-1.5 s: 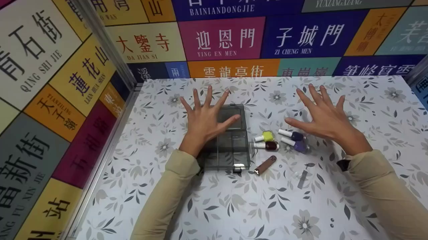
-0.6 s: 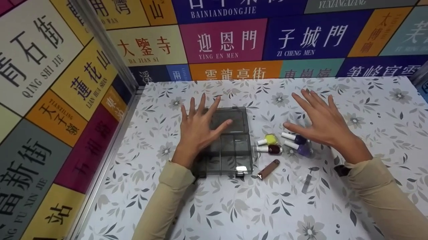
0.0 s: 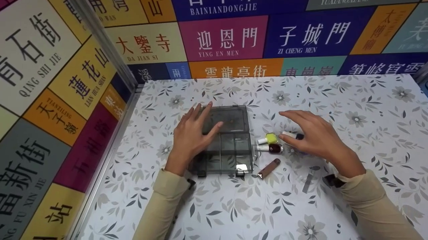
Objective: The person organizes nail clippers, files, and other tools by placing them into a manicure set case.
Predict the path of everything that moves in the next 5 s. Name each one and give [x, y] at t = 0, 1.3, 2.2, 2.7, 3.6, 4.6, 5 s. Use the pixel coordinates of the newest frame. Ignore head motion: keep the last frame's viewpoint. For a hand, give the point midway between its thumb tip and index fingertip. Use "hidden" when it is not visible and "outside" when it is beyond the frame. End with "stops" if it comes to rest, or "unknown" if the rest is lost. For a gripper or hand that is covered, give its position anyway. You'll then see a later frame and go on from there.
dark red nail polish bottle: [271, 148] [270, 148] [270, 148] [272, 144] [250, 138] [236, 139] [236, 142]
left hand: [220, 111] [208, 123] [202, 127] [197, 130] stops
right hand: [284, 122] [277, 148] [276, 147] [278, 144] [256, 137] [242, 136] [243, 137]

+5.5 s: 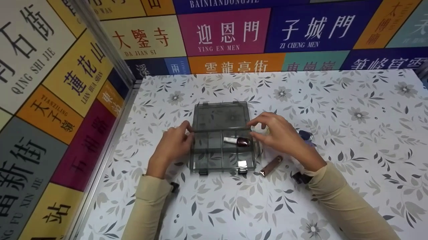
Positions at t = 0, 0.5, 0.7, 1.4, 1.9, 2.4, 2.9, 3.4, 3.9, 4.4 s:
yellow nail polish bottle: [269, 134] [269, 134] [269, 134] [269, 134] [268, 134] [263, 128] [250, 134] [243, 139] [238, 142] [238, 143]
right hand: [253, 127] [267, 126] [270, 128] [274, 132] [274, 132] [269, 127] [256, 131] [247, 136] [243, 139] [247, 135]

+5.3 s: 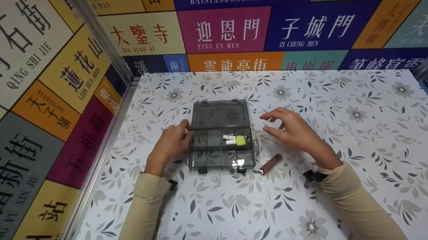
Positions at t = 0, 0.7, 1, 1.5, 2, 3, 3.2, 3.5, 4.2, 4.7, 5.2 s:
navy blue nail polish bottle: [299, 132] [299, 132] [299, 132] [299, 132] [300, 130] [300, 128] [301, 127] [297, 124] [262, 128] [241, 132] [230, 136]
right hand: [266, 121] [292, 122] [300, 124] [303, 128] [303, 127] [303, 127] [303, 127] [300, 123] [268, 126] [246, 130] [235, 135]

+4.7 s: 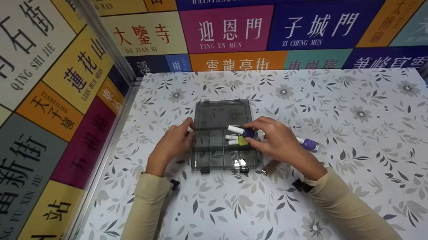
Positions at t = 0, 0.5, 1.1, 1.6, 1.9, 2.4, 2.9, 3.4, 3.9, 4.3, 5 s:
navy blue nail polish bottle: [244, 132] [232, 136] [224, 138] [217, 140] [216, 142] [211, 144] stops
right hand: [249, 130] [237, 135] [229, 136] [223, 137] [221, 138] [227, 135] [252, 130] [285, 128] [304, 133] [308, 138] [309, 144]

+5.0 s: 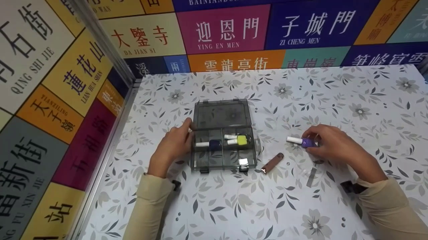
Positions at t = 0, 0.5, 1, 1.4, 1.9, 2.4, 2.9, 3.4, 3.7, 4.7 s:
purple nail polish bottle: [303, 142] [298, 138] [287, 136] [273, 136] [250, 138] [231, 136] [223, 135] [219, 136] [216, 135] [209, 138]
right hand: [308, 142] [304, 138] [293, 135] [280, 136] [256, 137] [238, 135] [229, 134] [226, 133] [223, 134] [231, 130]

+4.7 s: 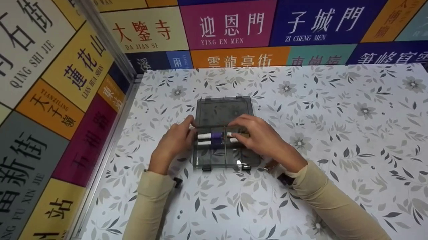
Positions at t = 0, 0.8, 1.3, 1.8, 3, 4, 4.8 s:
brown nail clipper: [275, 163] [275, 163] [275, 163] [275, 163] [274, 162] [272, 162] [259, 160]
right hand: [234, 128] [261, 132] [273, 139] [277, 155] [279, 160] [276, 160] [265, 159]

